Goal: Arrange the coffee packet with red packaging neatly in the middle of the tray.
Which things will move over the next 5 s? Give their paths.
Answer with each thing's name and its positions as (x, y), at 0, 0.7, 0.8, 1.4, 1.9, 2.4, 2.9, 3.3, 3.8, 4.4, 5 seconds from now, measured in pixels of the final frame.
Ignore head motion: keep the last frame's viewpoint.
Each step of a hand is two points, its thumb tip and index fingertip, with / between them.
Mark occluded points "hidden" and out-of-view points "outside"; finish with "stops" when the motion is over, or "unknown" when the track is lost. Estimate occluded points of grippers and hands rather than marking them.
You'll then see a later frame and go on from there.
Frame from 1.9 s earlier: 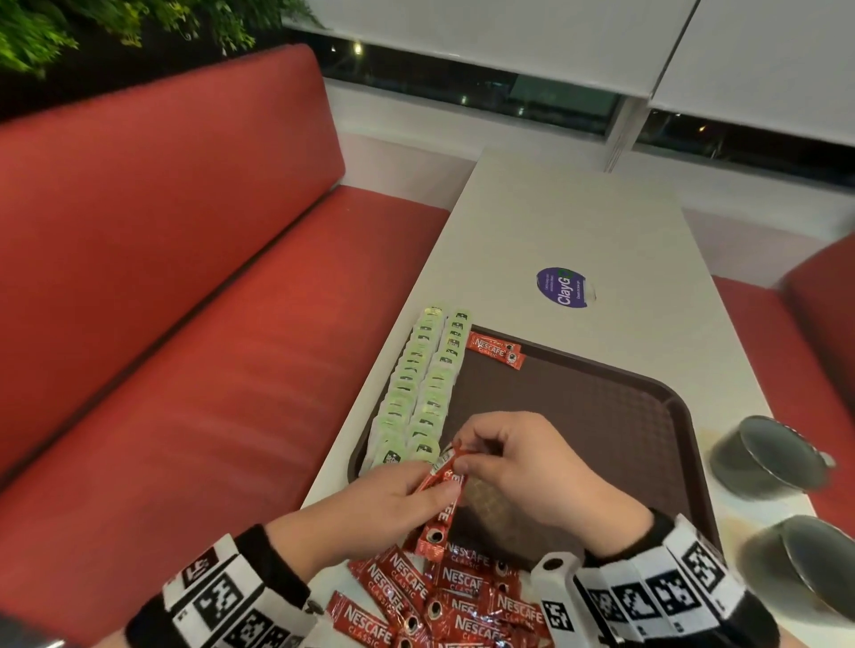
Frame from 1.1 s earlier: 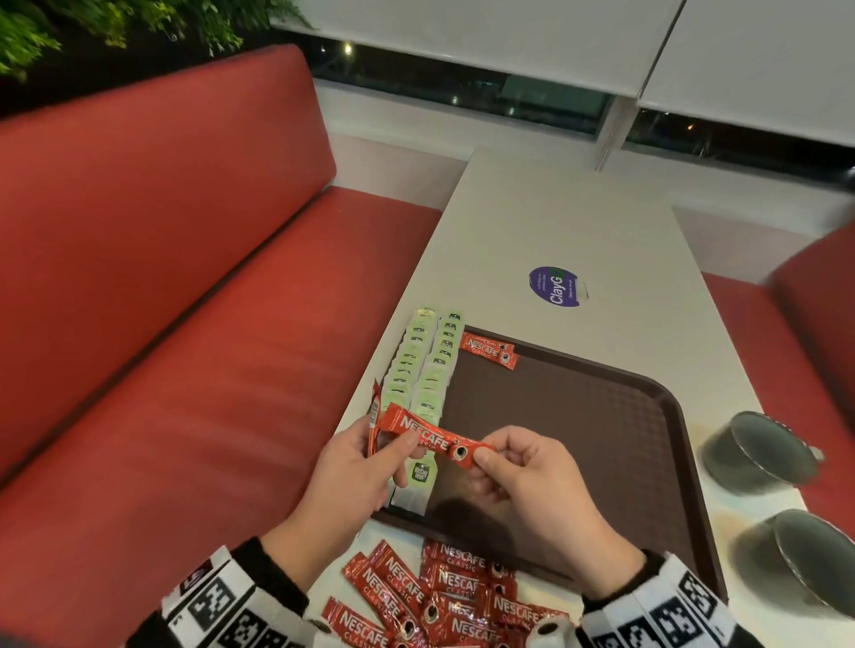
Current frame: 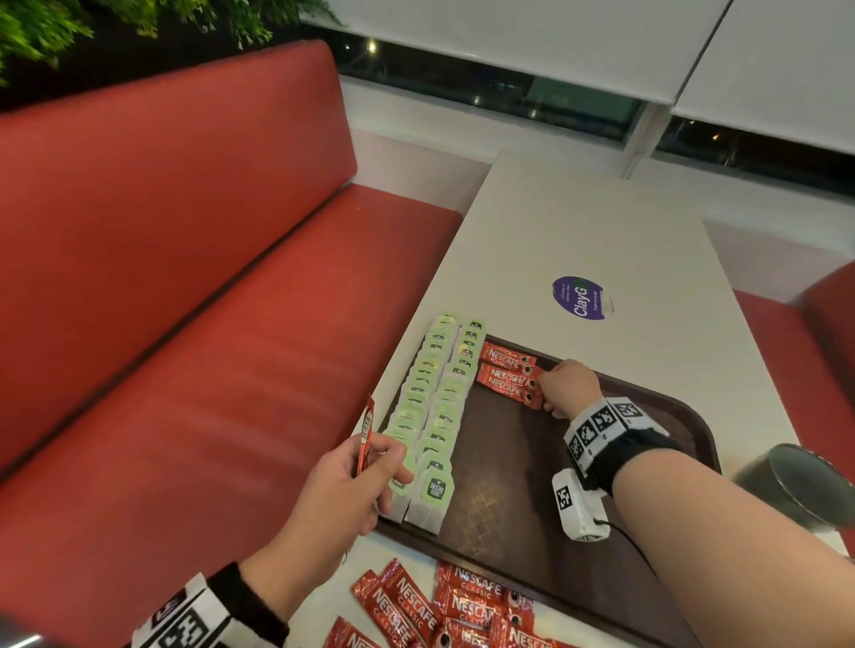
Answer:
red Nescafe coffee packet: (509, 389) (505, 389) (505, 388) (505, 396) (513, 397) (513, 397) (505, 381) (505, 366) (506, 369) (512, 379) (512, 379)
red Nescafe coffee packet: (365, 440) (362, 447) (361, 447) (357, 448) (357, 450) (348, 447) (349, 445) (344, 444) (367, 441) (455, 486) (525, 578)
left hand: (399, 450)/(402, 455) (395, 457)/(399, 461) (396, 458)/(400, 462) (391, 461)/(394, 464) (391, 463)/(393, 467) (382, 460)/(387, 461) (383, 460)/(388, 459) (378, 459)/(383, 459) (403, 460)/(394, 472) (472, 524)/(444, 515) (505, 610)/(504, 595)
right hand: (547, 380)/(545, 390) (511, 397)/(520, 393) (508, 396)/(519, 395) (507, 387)/(514, 388) (509, 366)/(512, 364) (509, 354)/(517, 355) (521, 392)/(525, 383) (523, 365)/(520, 359) (520, 367)/(526, 359) (456, 490)/(467, 499) (544, 537)/(547, 543)

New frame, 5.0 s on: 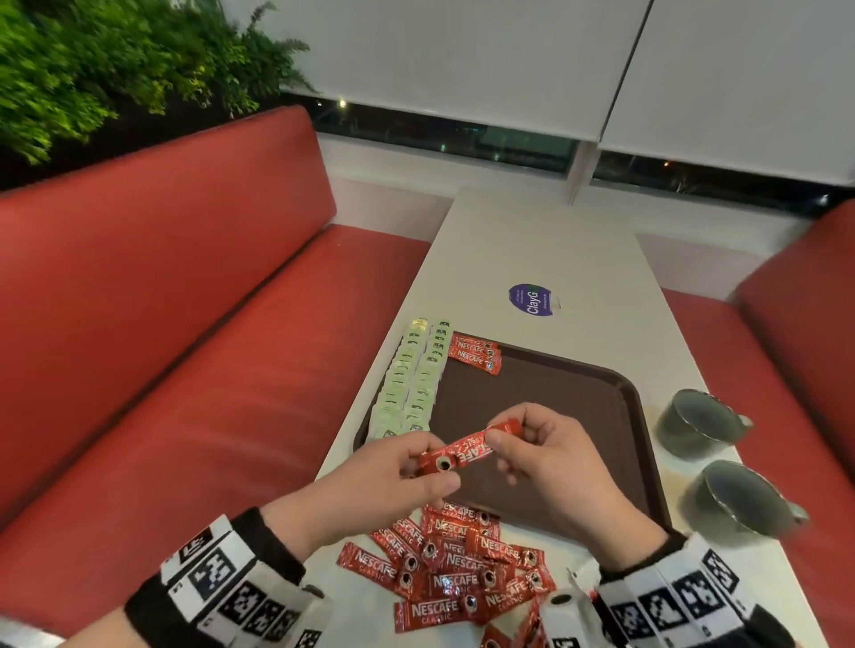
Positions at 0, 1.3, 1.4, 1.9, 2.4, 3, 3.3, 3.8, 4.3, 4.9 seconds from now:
red Nescafe coffee packet: (469, 449) (432, 415) (437, 405) (473, 362) (470, 357) (466, 353) (468, 348) (468, 348) hidden hidden
red Nescafe coffee packet: hidden hidden (396, 416) (347, 450) (357, 448) (380, 435) (416, 440) (443, 381) (469, 360) (473, 365)
left hand: (458, 472)/(459, 468) (429, 412)/(428, 418) (427, 411)/(424, 405) (349, 430)/(368, 435) (363, 433)/(383, 417) (386, 423)/(399, 407) (414, 437)/(422, 427) (420, 405)/(410, 374) (375, 441)/(374, 425) (355, 480)/(357, 471)
right hand: (485, 434)/(486, 435) (454, 422)/(443, 425) (464, 407)/(453, 411) (488, 368)/(486, 370) (482, 354)/(485, 350) (469, 348)/(476, 344) (425, 433)/(421, 430) (467, 389)/(459, 389) (486, 363)/(485, 364) (453, 431)/(453, 421)

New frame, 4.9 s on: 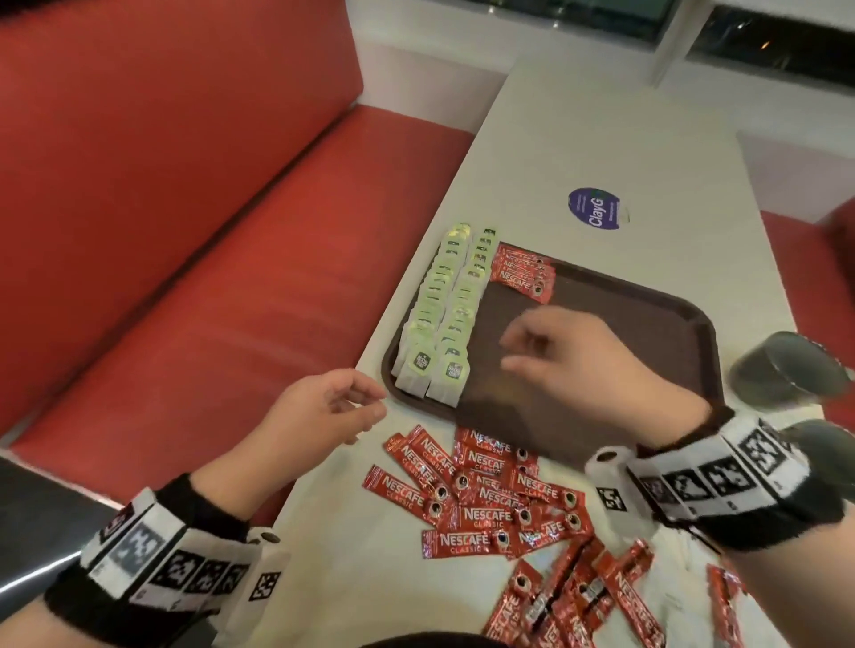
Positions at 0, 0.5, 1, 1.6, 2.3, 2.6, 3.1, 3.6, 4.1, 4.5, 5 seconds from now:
red Nescafe coffee packet: hidden hidden (481, 539) (501, 493) (569, 320) (526, 292) (517, 281) (525, 275) (525, 275) hidden hidden
red Nescafe coffee packet: hidden hidden hidden (456, 459) (441, 359) (434, 358) (421, 354) (445, 363) (530, 294) (514, 287) (517, 291)
left hand: (384, 409)/(386, 399) (445, 504)/(452, 483) (490, 555)/(502, 501) (448, 443)/(455, 452) (402, 361)/(414, 353) (396, 362)/(407, 354) (383, 361)/(394, 353) (418, 363)/(429, 355) (417, 362)/(419, 347) (396, 376)/(402, 367) (406, 417)/(411, 409)
right hand: (502, 365)/(503, 353) (493, 545)/(492, 495) (500, 533)/(506, 535) (519, 486)/(512, 482) (595, 333)/(593, 332) (549, 307)/(547, 303) (543, 285)/(541, 282) (471, 352)/(465, 348) (560, 306)/(553, 308) (543, 292)/(539, 294) (545, 288)/(543, 284)

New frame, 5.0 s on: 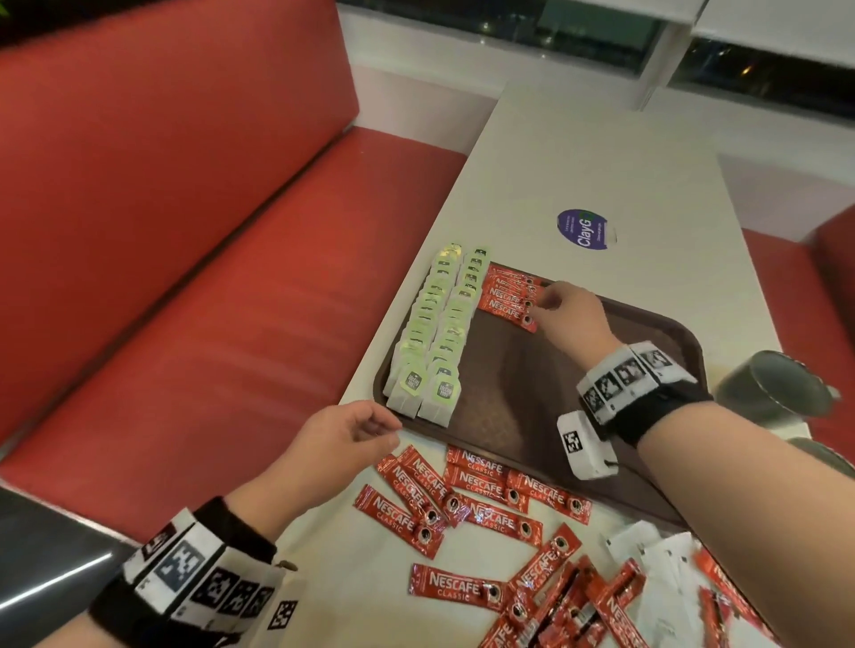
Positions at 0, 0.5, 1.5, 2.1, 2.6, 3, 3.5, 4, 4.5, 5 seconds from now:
red Nescafe coffee packet: (486, 488) (486, 488) hidden (535, 512) (541, 346) (506, 317) (502, 309) (505, 313) stops
red Nescafe coffee packet: (501, 521) (501, 521) (501, 521) (500, 528) (510, 522) (449, 431) (442, 401) (447, 384) (455, 379) (479, 347)
left hand: (397, 438)/(402, 430) (431, 467)/(450, 451) (449, 494)/(457, 477) (473, 513)/(472, 509) (483, 505)/(483, 508) (437, 437)/(431, 441) (425, 418)/(421, 422) (429, 396)/(423, 401) (449, 387)/(445, 394) (428, 355)/(441, 341)
right hand: (535, 309)/(532, 304) (491, 532)/(490, 497) (501, 523)/(486, 515) (524, 520)/(522, 511) (564, 354)/(549, 354) (521, 317)/(519, 318) (525, 310)/(523, 300) (531, 298)/(526, 295) (484, 361)/(480, 354) (518, 348)/(513, 355)

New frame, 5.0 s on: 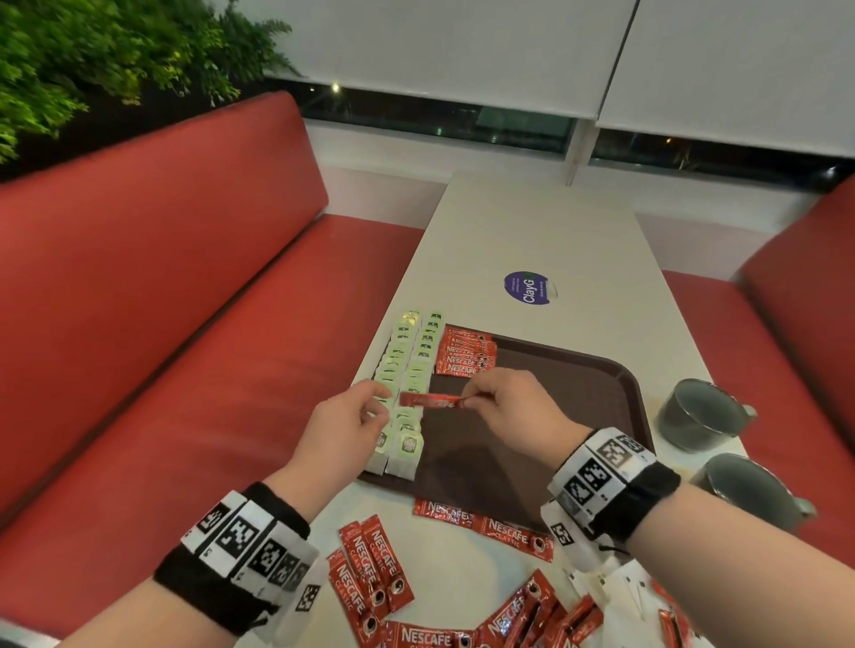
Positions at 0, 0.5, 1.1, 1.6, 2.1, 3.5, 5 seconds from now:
red Nescafe coffee packet: (433, 401) (464, 383) (459, 375) (461, 380) (461, 380) (461, 380) hidden
red Nescafe coffee packet: (517, 537) (517, 537) (517, 537) (491, 532) (494, 555) (472, 515) (456, 372)
red Nescafe coffee packet: (449, 514) (449, 514) (449, 514) (449, 514) (452, 527) (350, 486) (354, 449)
left hand: (385, 413)/(395, 399) (329, 480)/(327, 472) (326, 501)/(324, 494) (380, 532)/(395, 514) (434, 534)/(435, 514) (346, 489)/(349, 498) (339, 455)/(351, 452)
right hand: (465, 398)/(462, 405) (484, 390)/(489, 386) (483, 373)/(490, 373) (484, 513)/(494, 521) (519, 549)/(502, 538) (483, 525)/(473, 519) (469, 370)/(466, 369)

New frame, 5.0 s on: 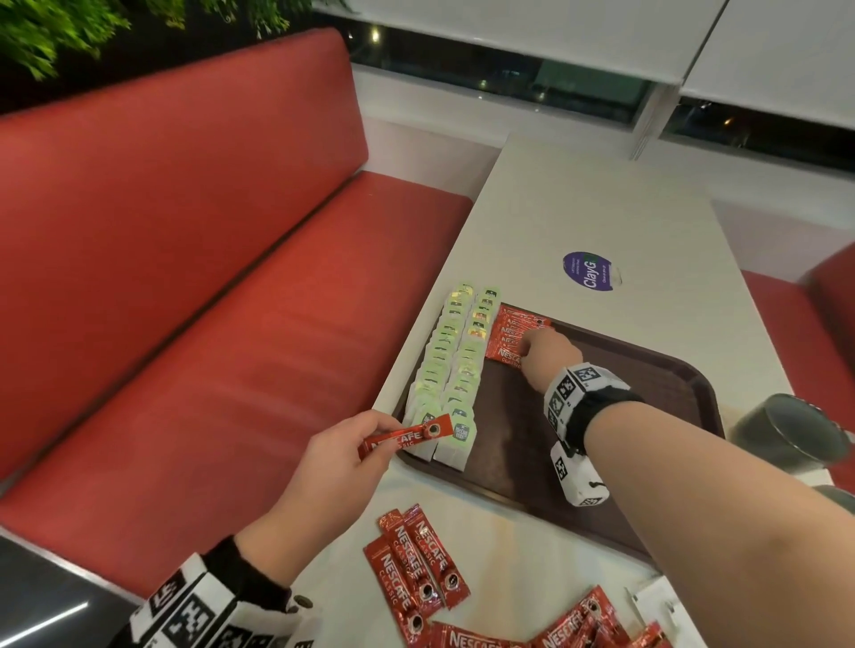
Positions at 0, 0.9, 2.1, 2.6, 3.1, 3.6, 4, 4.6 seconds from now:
red Nescafe coffee packet: (412, 436) (516, 375) (512, 370) (518, 381) (518, 381) (518, 381) hidden hidden
red Nescafe coffee packet: (436, 554) (436, 554) (436, 554) (435, 553) (458, 531) (522, 391) (516, 374) (511, 370)
red Nescafe coffee packet: (412, 562) (412, 562) (412, 562) (412, 562) (423, 594) (421, 594) (428, 589) (448, 513)
left hand: (395, 439)/(412, 440) (410, 452)/(416, 425) (412, 525)/(420, 488) (397, 563)/(421, 526) (398, 556)/(410, 545) (395, 555)/(414, 538) (400, 552)/(404, 549) (414, 523)/(411, 529)
right hand: (527, 357)/(523, 355) (546, 389)/(545, 388) (540, 367)/(540, 367) (441, 550)/(458, 540) (494, 525)/(490, 531) (548, 400)/(553, 400) (534, 385)/(541, 384) (532, 370)/(537, 371)

